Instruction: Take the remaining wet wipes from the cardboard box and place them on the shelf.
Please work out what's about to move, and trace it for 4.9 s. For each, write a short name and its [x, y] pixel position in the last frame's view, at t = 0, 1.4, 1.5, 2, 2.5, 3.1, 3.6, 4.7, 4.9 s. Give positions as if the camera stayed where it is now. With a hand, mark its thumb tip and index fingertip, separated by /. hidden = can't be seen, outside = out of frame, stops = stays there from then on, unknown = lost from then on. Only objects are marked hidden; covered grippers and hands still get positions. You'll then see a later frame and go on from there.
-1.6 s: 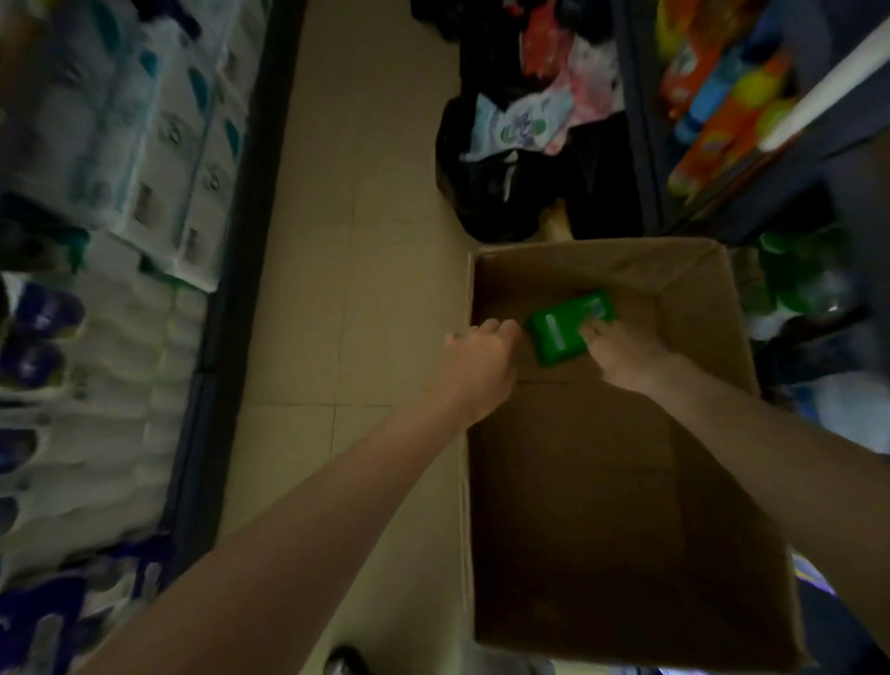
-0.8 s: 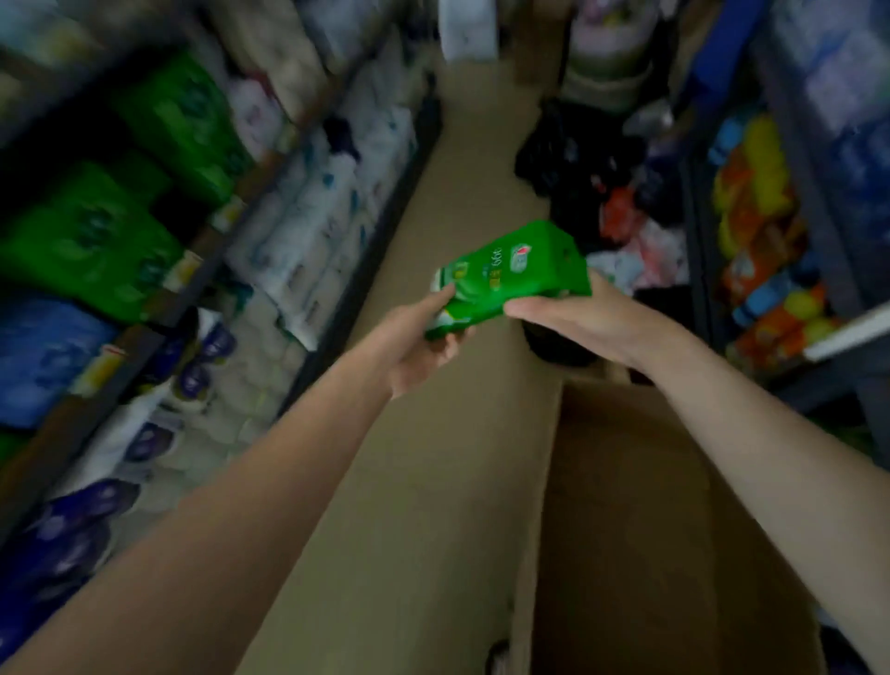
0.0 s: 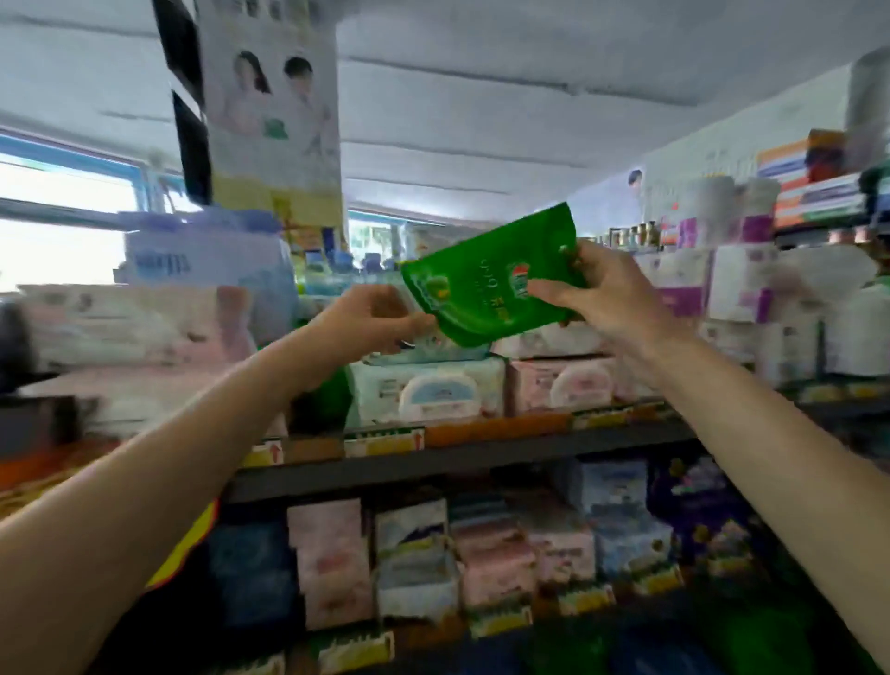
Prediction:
green wet wipes pack: [494, 276] [313, 319] [309, 346] [315, 363] [318, 364] stops
teal Liyou 99.9% wipes pack: [424, 348] [424, 348] [424, 348] [424, 348] [424, 348] [424, 348] [424, 348] [426, 326] [424, 327]
left hand: [432, 324]/[434, 321] [278, 317]/[295, 313] [270, 314]/[288, 311] [287, 342]/[289, 342] [286, 334]/[295, 326] [310, 339]/[320, 322] [287, 321]/[294, 313] [413, 354]/[416, 282] [405, 363]/[366, 287]
right hand: [526, 284]/[527, 256] [320, 311]/[316, 294] [315, 336]/[306, 317] [307, 384]/[306, 349] [317, 343]/[304, 309] [322, 326]/[322, 319] [310, 297]/[303, 293] [456, 357]/[421, 275] [445, 358]/[404, 284]

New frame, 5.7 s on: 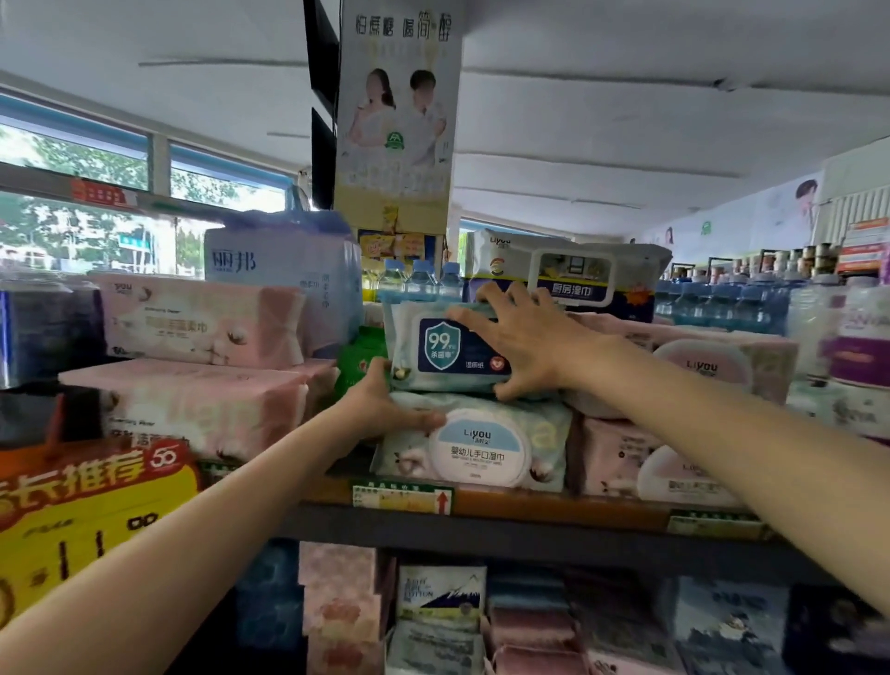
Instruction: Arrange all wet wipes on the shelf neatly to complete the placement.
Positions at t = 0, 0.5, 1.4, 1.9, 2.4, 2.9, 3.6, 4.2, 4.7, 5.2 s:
teal Liyou 99.9% wipes pack: [466, 348] [474, 353] [477, 352] [464, 354] [476, 355] [483, 356] [499, 356] [493, 356] [495, 357] [504, 357]
pink Liyou baby wipes pack: [695, 369] [695, 369] [695, 369] [695, 369] [695, 369] [659, 371] [627, 367] [642, 368] stops
left hand: [445, 420]/[398, 366] [434, 412]/[427, 356] [388, 377]/[392, 381] [381, 379]/[381, 385] [455, 379]/[450, 300] [613, 406]/[645, 298] [600, 412]/[609, 306] [591, 416]/[582, 401] [598, 404]/[573, 404] [600, 395]/[578, 388]
right hand: [489, 389]/[445, 302] [539, 428]/[494, 335] [508, 397]/[485, 290] [493, 401]/[474, 288] [557, 361]/[537, 288] [692, 394]/[693, 275] [653, 426]/[640, 341] [674, 432]/[659, 385] [667, 421]/[661, 374] [669, 421]/[656, 368]

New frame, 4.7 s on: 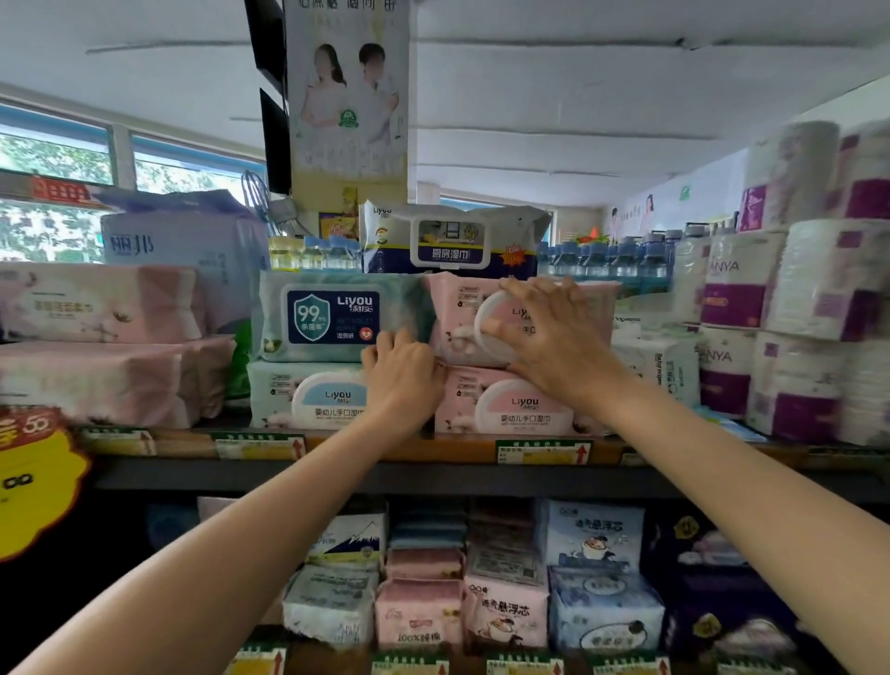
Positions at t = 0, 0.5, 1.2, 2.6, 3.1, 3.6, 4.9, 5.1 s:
white and navy kitchen wipes pack: [452, 241] [452, 241] [452, 241] [409, 246] stops
pink Liyou baby wipes pack: [521, 322] [519, 321] [519, 320] [530, 344] [518, 326] [520, 324] [512, 324] [512, 324]
small white baby wipes pack: [661, 369] [661, 369] [661, 369] [661, 369] [661, 369] [661, 369] [622, 394] [617, 393]
small blue and white wipes pack: [730, 427] [730, 427] [730, 427] [730, 427] [730, 427] [730, 427] [692, 389] [688, 388]
left hand: [442, 355]/[427, 358] [437, 346]/[422, 341] [416, 268]/[411, 273] [341, 248]/[358, 205] [414, 282]/[427, 275] [490, 279]/[500, 256] [659, 369]/[636, 349] [642, 375]/[635, 337]
right hand: [508, 367]/[491, 324] [506, 366]/[491, 318] [435, 338]/[424, 271] [478, 246]/[457, 213] [454, 279]/[448, 264] [596, 276]/[584, 257] [684, 360]/[677, 353] [683, 391]/[661, 347]

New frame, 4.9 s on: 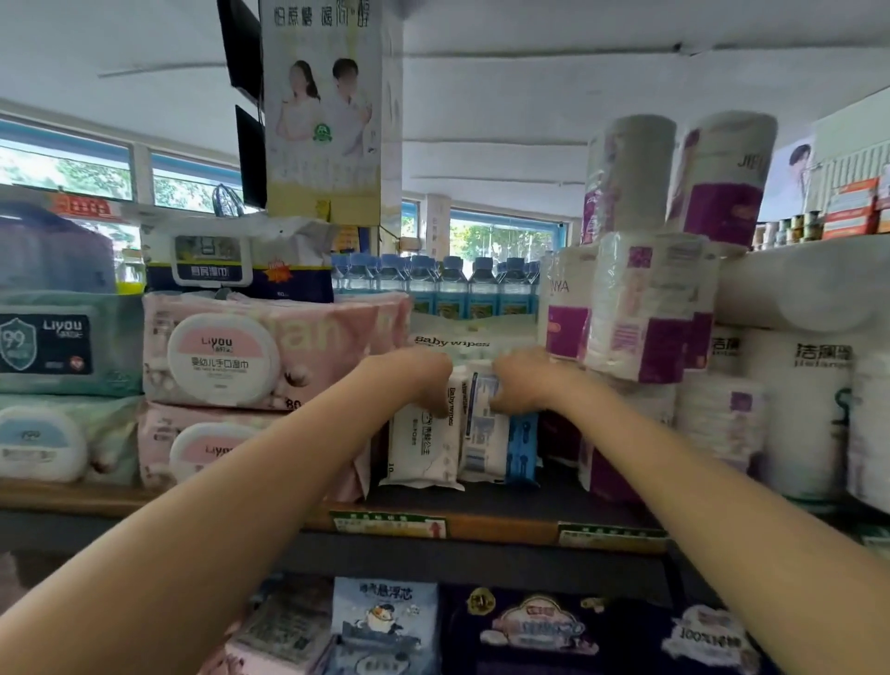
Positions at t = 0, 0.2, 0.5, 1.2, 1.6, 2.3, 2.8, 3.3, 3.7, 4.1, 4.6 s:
small white baby wipes pack: [426, 434] [422, 431] [422, 430] [412, 424] [435, 429] [433, 432] [430, 425] [437, 429] [428, 408] [429, 420] [429, 420]
small blue and white wipes pack: [499, 431] [498, 428] [503, 424] [471, 415] [502, 417] stops
left hand: [451, 407]/[443, 381] [433, 413]/[448, 367] [429, 409]/[443, 367] [435, 381]/[436, 359] [452, 412]/[464, 362] [437, 449]/[444, 351] [446, 434]/[455, 339] [438, 399]/[452, 340] [429, 451]/[461, 431] [406, 396]/[428, 380] [200, 411]/[235, 365]
right hand: [488, 397]/[492, 387] [485, 433]/[483, 379] [489, 425]/[482, 363] [482, 392]/[473, 377] [484, 389]/[483, 363] [497, 417]/[498, 356] [504, 421]/[505, 343] [516, 409]/[502, 342] [509, 441]/[452, 427] [432, 394]/[418, 371] [284, 390]/[331, 345]

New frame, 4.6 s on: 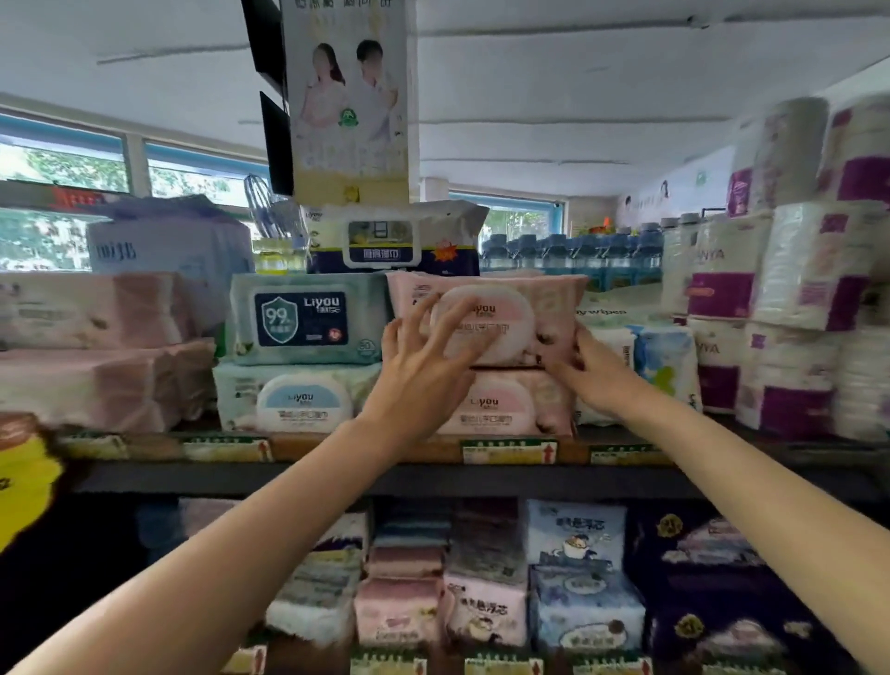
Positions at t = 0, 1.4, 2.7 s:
teal Liyou 99.9% wipes pack: [306, 319] [308, 316] [345, 343]
left hand: [465, 371]/[487, 330] [263, 351]/[239, 271] [323, 218]/[305, 188]
right hand: [530, 351]/[545, 312] [345, 355]/[323, 284] [438, 193]/[445, 197]

